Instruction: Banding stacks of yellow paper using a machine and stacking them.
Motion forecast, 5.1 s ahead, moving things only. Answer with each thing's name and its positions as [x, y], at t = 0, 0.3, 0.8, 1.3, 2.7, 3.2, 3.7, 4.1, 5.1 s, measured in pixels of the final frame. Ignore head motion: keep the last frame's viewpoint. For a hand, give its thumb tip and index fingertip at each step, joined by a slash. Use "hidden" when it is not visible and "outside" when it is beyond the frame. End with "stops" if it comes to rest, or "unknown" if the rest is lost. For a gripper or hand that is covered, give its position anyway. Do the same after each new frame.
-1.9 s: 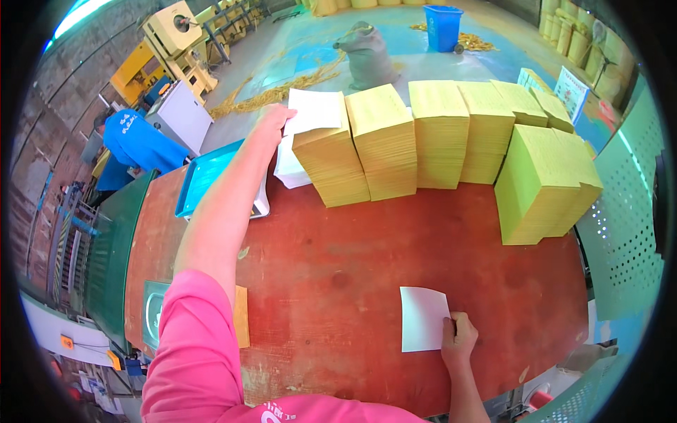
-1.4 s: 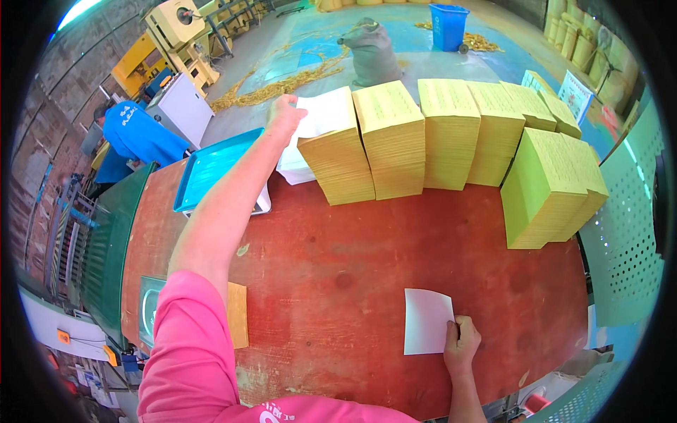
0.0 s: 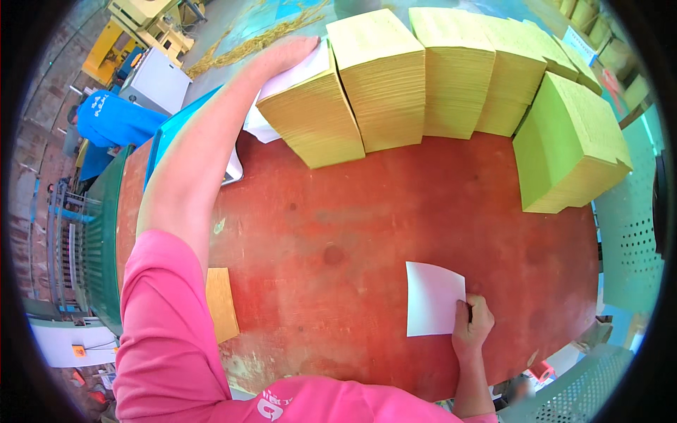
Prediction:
tall stack of yellow paper: [314, 111] [310, 169] [313, 393] [309, 421] [314, 331] [323, 337] [322, 347] [323, 340] [389, 402]
white paper sheet: [298, 72] [286, 133] [292, 406] outside hidden hidden hidden hidden hidden
white paper sheet: [434, 299] [434, 296] [428, 394] [342, 397] [387, 354] [390, 377] [387, 369] hidden hidden
left hand: [318, 41]/[312, 49] [312, 89]/[312, 92] [346, 405]/[341, 385] outside/[328, 419] [237, 325]/[264, 317] [244, 323]/[264, 312] unknown
right hand: [462, 303]/[463, 305] [463, 299]/[464, 300] [417, 401]/[413, 399] [352, 401]/[350, 398] [393, 361]/[403, 333] [393, 368]/[395, 347] [387, 386]/[386, 361] [381, 383]/[386, 359] outside

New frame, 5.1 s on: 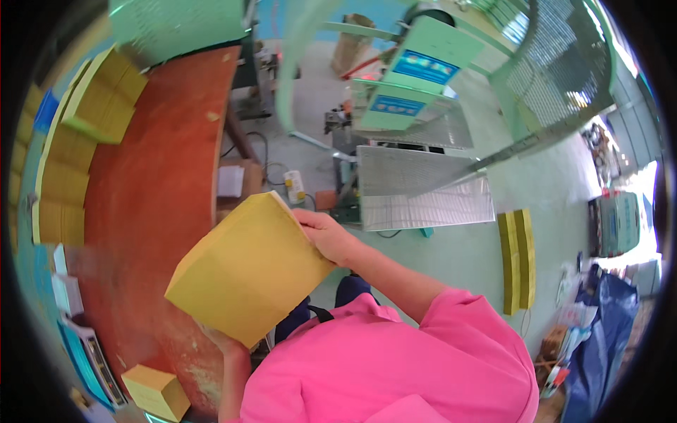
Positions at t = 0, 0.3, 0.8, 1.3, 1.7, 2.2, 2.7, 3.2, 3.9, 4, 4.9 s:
tall stack of yellow paper: [250, 268] [375, 195] [430, 188] [460, 165] [464, 164] [475, 155] [473, 155] [460, 162] [448, 193] [451, 191] [446, 194]
left hand: [209, 304]/[212, 295] [330, 230]/[322, 220] [399, 217]/[387, 205] [443, 176]/[432, 160] [444, 168]/[431, 154] [457, 165]/[435, 150] [436, 165]/[425, 154] [438, 184]/[439, 154] [424, 190]/[408, 199] [429, 186]/[411, 195] [420, 187]/[403, 194]
right hand: [290, 230]/[277, 224] [425, 183]/[419, 171] [461, 174]/[460, 165] [483, 177]/[484, 173] [513, 171]/[516, 157] [476, 153]/[479, 132] [483, 162]/[486, 143] [480, 185]/[482, 172] [481, 188]/[472, 194] [484, 187]/[473, 190] [478, 190]/[469, 190]

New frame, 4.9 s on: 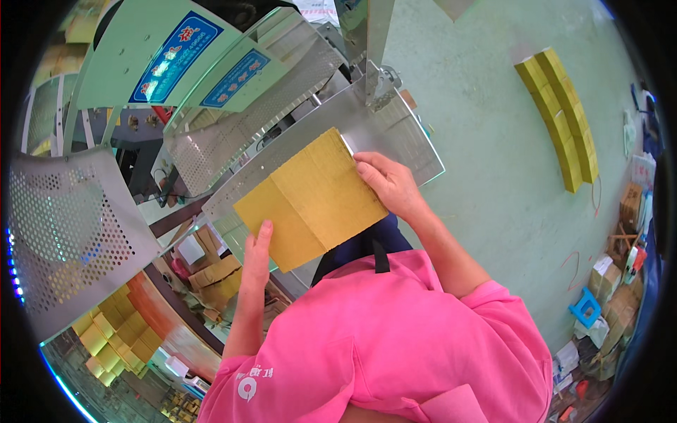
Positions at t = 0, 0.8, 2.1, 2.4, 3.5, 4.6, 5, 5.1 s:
tall stack of yellow paper: [311, 200] [305, 208] [263, 131] [261, 127] [276, 111] [285, 202] [293, 198] [308, 188]
left hand: [266, 223]/[271, 219] [265, 230]/[274, 212] [236, 163]/[238, 142] [236, 162]/[238, 142] [247, 138]/[252, 126] [267, 231]/[262, 221] [260, 222]/[266, 215] [259, 207]/[270, 200]
right hand: [360, 168]/[359, 159] [381, 154]/[370, 152] [328, 81]/[314, 75] [323, 79]/[309, 72] [331, 75]/[319, 80] [352, 137]/[345, 137] [354, 132]/[349, 133] [359, 130]/[355, 132]

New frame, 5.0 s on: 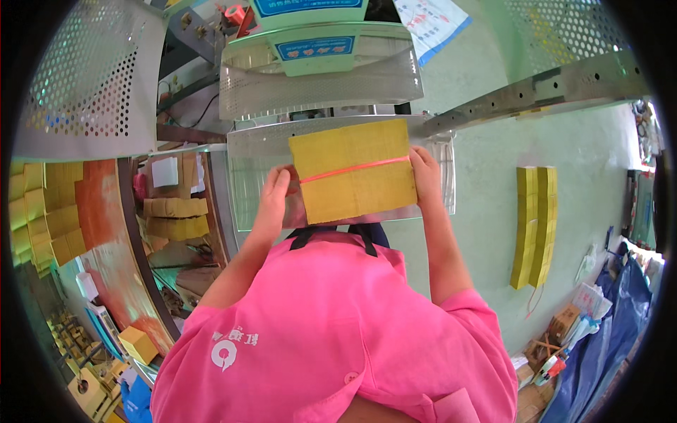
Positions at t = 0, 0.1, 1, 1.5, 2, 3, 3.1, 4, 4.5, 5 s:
tall stack of yellow paper: [353, 170] [360, 170] [502, 293] [549, 255] [573, 213] [542, 186] [542, 184] [552, 173] hidden hidden
left hand: [292, 176]/[297, 173] [290, 163]/[299, 163] [501, 251]/[496, 250] [543, 218]/[537, 224] [568, 186]/[562, 192] [536, 168]/[529, 172] [536, 167]/[528, 171] [501, 163]/[494, 164] [500, 284]/[500, 287] [471, 336]/[470, 331]
right hand: [411, 149]/[405, 148] [411, 150]/[404, 150] [494, 288]/[491, 281] [537, 264]/[532, 257] [560, 226]/[555, 221] [533, 201]/[528, 197] [534, 200]/[529, 196] [549, 206]/[548, 203] [539, 224]/[534, 220] [491, 245]/[487, 240]

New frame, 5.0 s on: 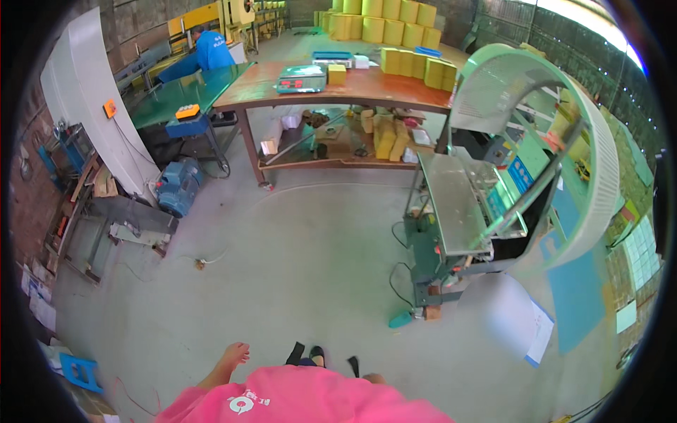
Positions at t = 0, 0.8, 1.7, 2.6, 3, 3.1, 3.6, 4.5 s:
left hand: [245, 346]/[246, 349] [251, 258]/[251, 263] [314, 85]/[315, 88] [309, 79]/[311, 75] [310, 77]/[313, 74] [312, 77]/[315, 74] [319, 69]/[317, 73] [315, 72]/[316, 73]
right hand: [358, 378]/[359, 377] [372, 281]/[373, 287] [355, 153]/[353, 155] [330, 96]/[326, 99] [326, 86]/[322, 88] [328, 82]/[323, 84] [324, 74]/[322, 73] [326, 74]/[325, 74]

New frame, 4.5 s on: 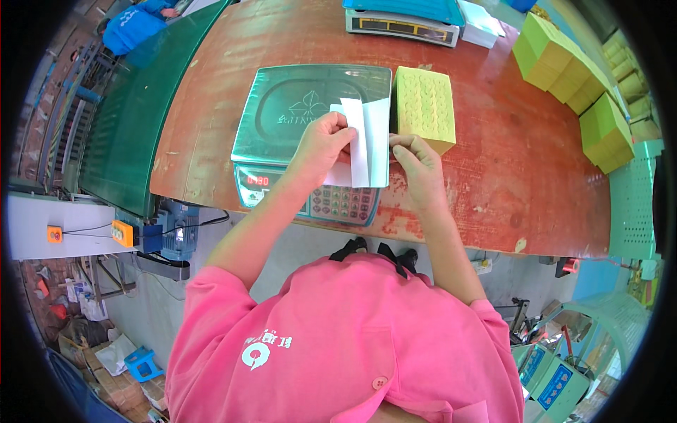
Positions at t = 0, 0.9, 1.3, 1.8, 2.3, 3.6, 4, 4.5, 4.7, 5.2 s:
small pile of white paper sheets: [355, 145] [353, 146] [358, 148] [373, 179] [373, 179] hidden hidden hidden hidden hidden
white paper sheet: [357, 140] [362, 146] [358, 142] [335, 146] [515, 149] [601, 105] [602, 108] [600, 106] [601, 107] [604, 110]
white paper sheet: hidden hidden hidden [377, 126] [533, 187] [573, 195] stops
left hand: [356, 131]/[359, 126] [369, 123]/[362, 126] [357, 129]/[358, 133] [321, 135]/[320, 95] [503, 144]/[539, 123] [601, 94]/[600, 92] [601, 96]/[601, 94] [599, 89]/[597, 77] [599, 88]/[598, 79] [607, 94]/[604, 89]
right hand: [394, 148]/[388, 142] [379, 146]/[374, 137] [398, 139]/[403, 127] [406, 128]/[412, 135] [547, 195]/[544, 199] [578, 203]/[580, 202] stops

